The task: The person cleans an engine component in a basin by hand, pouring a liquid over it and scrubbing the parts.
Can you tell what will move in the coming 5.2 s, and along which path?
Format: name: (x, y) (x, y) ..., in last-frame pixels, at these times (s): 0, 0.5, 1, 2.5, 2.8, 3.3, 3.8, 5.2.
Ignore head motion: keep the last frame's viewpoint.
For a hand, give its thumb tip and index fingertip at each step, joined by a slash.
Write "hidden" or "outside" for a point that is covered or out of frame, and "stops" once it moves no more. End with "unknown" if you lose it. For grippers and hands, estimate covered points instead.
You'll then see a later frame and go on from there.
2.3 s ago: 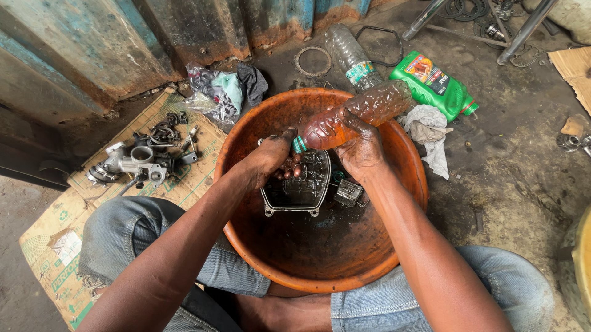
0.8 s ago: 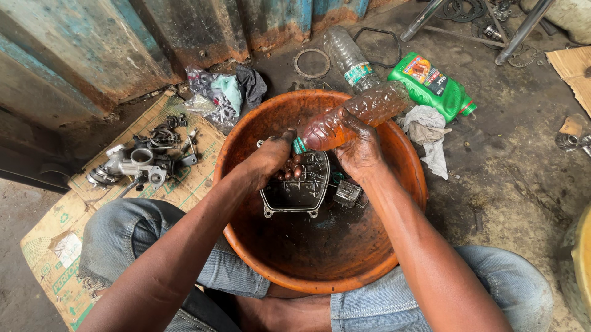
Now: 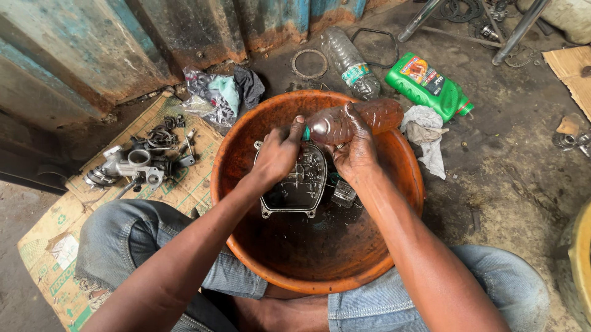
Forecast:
clear plastic bottle of amber liquid with teal cap: (353, 121) (359, 118) (383, 71) (351, 80) stops
small stubby scrubbing brush: (344, 192) (344, 192) (344, 192) (342, 172) (297, 181) (293, 186) (284, 182) (292, 180)
left hand: (300, 113)/(301, 131) (312, 127)/(311, 130) (278, 146)/(256, 130) (283, 153)/(283, 150) (286, 153)/(281, 151) (274, 169)/(275, 153) (278, 168)/(280, 149) (274, 173)/(278, 156)
right hand: (351, 107)/(336, 110) (352, 103)/(339, 108) (391, 46)/(365, 71) (340, 186)/(345, 173) (320, 193)/(312, 192) (307, 197)/(309, 195) (295, 199)/(295, 189) (305, 194)/(303, 188)

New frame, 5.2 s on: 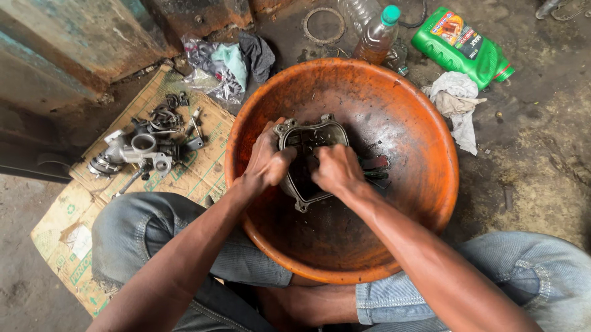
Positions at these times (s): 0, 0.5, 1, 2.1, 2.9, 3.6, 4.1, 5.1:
small stubby scrubbing brush: (311, 160) (306, 170) (315, 162) (335, 170) hidden hidden hidden hidden
left hand: (291, 153)/(294, 133) (285, 157)/(296, 133) (304, 170)/(305, 142) (323, 180)/(324, 166) (324, 172)/(328, 168) (332, 172)/(330, 165) (329, 179)/(328, 174) (321, 173)/(322, 167)
right hand: (323, 172)/(320, 166) (322, 173)/(320, 168) (337, 145)/(341, 131) (351, 141)/(354, 126) (351, 144)/(349, 127) (350, 141)/(350, 128) (350, 141)/(350, 129) (344, 135)/(348, 122)

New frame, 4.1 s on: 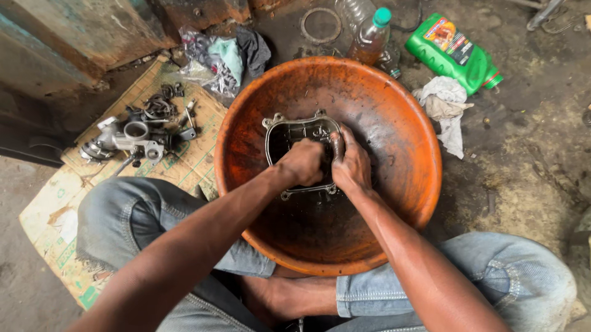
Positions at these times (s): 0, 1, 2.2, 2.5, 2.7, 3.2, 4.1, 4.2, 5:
metal engine valve cover: (302, 154) (298, 146) (296, 142) (298, 156) (302, 148) (304, 151) stops
left hand: (315, 173)/(315, 168) (308, 166)/(309, 161) (297, 166)/(301, 152) (299, 171)/(305, 162) (295, 167)/(300, 166) (282, 162)/(292, 158) (290, 166)/(295, 164) (301, 171)/(303, 158) (314, 176)/(318, 171)
right hand: (336, 136)/(338, 125) (331, 130)/(336, 118) (328, 131)/(332, 119) (335, 140)/(331, 128) (333, 129)/(334, 112) (335, 140)/(326, 115) stops

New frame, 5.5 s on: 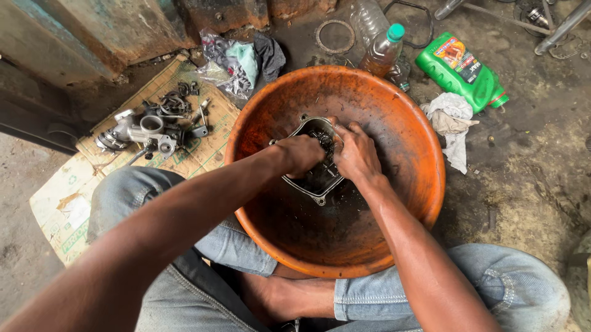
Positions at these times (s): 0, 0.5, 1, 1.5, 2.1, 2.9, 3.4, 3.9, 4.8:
metal engine valve cover: (312, 160) (306, 159) (304, 158) (303, 163) (315, 161) (329, 171) (324, 174) (329, 155) (325, 176)
small stubby scrubbing brush: (324, 155) (315, 158) (305, 160) (306, 169) (299, 158) (330, 158) (324, 169) (323, 167) (325, 181)
left hand: (298, 168)/(306, 165) (306, 184)/(308, 179) (299, 150)/(308, 145) (298, 116)/(299, 129) (296, 125)/(280, 139) (289, 207)/(284, 215) (329, 144)/(322, 140) (314, 154)/(315, 121) (309, 159)/(316, 143)
right hand: (342, 146)/(336, 122) (337, 142)/(334, 126) (318, 177)/(321, 150) (316, 176)/(319, 174) (307, 168)/(309, 162) (345, 168)/(338, 164) (332, 186)/(333, 163) (337, 181)/(336, 172) (337, 188)/(330, 188)

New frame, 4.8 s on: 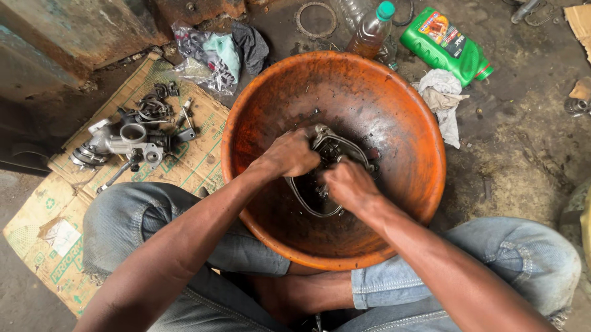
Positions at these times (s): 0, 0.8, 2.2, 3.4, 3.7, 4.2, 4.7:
metal engine valve cover: (328, 172) (327, 168) (323, 148) (323, 152) (322, 147) stops
small stubby scrubbing brush: (325, 175) (321, 172) (308, 157) (306, 159) (308, 155) (312, 141) (315, 138)
left hand: (310, 156)/(314, 138) (308, 154)/(319, 133) (295, 145)/(315, 112) (298, 148)/(318, 116) (298, 141)/(315, 108) (297, 144)/(319, 111) (295, 145)/(317, 112)
right hand: (338, 180)/(331, 181) (336, 186)/(331, 182) (313, 162)/(314, 163) (319, 169)/(318, 170) (318, 167)/(319, 156) (317, 150)/(319, 141) (319, 155)/(317, 149)

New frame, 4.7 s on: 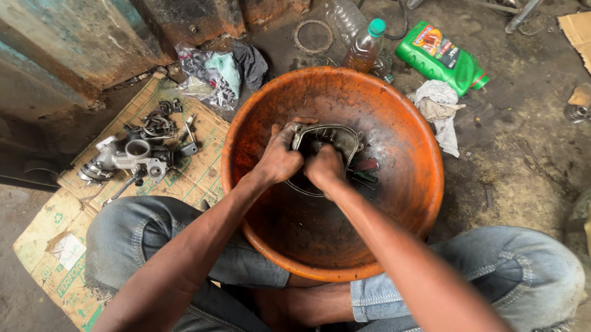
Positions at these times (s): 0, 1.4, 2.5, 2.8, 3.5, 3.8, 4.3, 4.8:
small stubby scrubbing brush: (315, 149) (310, 156) (311, 154) (313, 153) (316, 159) (312, 163) (315, 165) hidden
right hand: (319, 166)/(317, 160) (323, 167)/(325, 167) (324, 169)/(323, 165) (333, 154)/(331, 150) (330, 172)/(329, 171) (326, 176)/(328, 181) (329, 171)/(328, 170) (322, 168)/(323, 176)

